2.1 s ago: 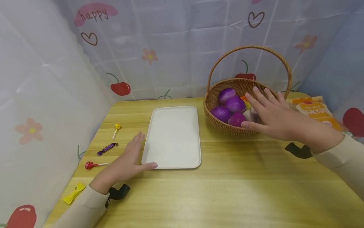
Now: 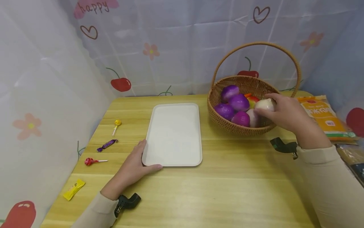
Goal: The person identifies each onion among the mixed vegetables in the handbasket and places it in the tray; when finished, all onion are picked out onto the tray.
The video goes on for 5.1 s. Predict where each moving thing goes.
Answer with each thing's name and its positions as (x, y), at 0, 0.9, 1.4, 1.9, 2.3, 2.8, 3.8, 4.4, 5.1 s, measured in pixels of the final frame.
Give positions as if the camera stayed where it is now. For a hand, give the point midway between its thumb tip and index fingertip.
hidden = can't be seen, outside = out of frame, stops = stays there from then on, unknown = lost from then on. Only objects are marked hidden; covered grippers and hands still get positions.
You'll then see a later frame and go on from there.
white onion: (264, 107) (262, 107) (262, 106) (261, 105) (257, 104) (241, 108) (192, 142) (189, 151) (189, 153)
right hand: (261, 103) (257, 104) (258, 103) (257, 101) (252, 100) (236, 106) (188, 143) (184, 151) (185, 153)

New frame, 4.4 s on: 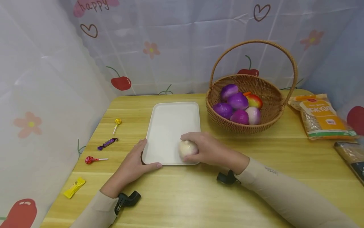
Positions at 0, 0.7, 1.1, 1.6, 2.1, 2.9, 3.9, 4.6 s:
right hand: (184, 149) (184, 152) (186, 151) (185, 151) (188, 143) (232, 90) (253, 69) (246, 76)

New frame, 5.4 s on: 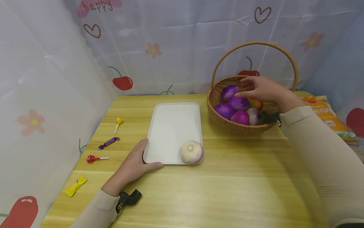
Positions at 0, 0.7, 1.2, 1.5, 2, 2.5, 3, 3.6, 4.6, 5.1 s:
purple onion: (239, 103) (239, 103) (239, 102) (239, 102) (240, 102) (241, 98) (241, 94) (231, 90) (190, 114) (187, 129)
right hand: (239, 89) (235, 96) (235, 98) (235, 99) (236, 97) (237, 95) (237, 91) (227, 87) (187, 114) (183, 128)

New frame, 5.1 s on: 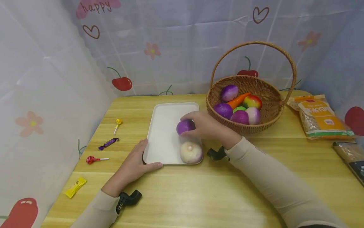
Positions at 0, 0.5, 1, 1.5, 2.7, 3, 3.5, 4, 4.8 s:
right hand: (183, 128) (185, 130) (185, 130) (183, 130) (188, 111) (198, 103) (218, 97) (224, 97) (223, 100)

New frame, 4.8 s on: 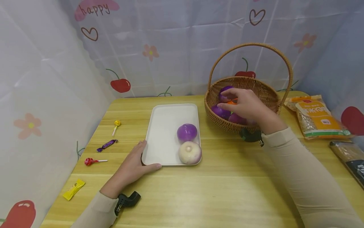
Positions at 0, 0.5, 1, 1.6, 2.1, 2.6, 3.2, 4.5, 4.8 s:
right hand: (221, 101) (220, 103) (219, 105) (219, 108) (220, 109) (220, 109) (220, 109) (220, 105) (220, 103)

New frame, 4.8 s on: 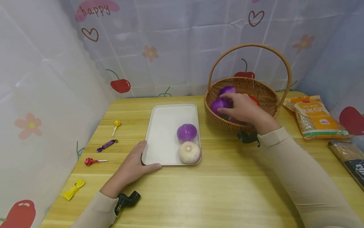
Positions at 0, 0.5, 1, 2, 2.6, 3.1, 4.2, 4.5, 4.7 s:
purple onion: (220, 107) (219, 98) (203, 95) (182, 114) (186, 117) stops
right hand: (220, 104) (219, 95) (204, 92) (181, 111) (185, 114) (185, 113) (186, 104) (204, 97) (218, 94)

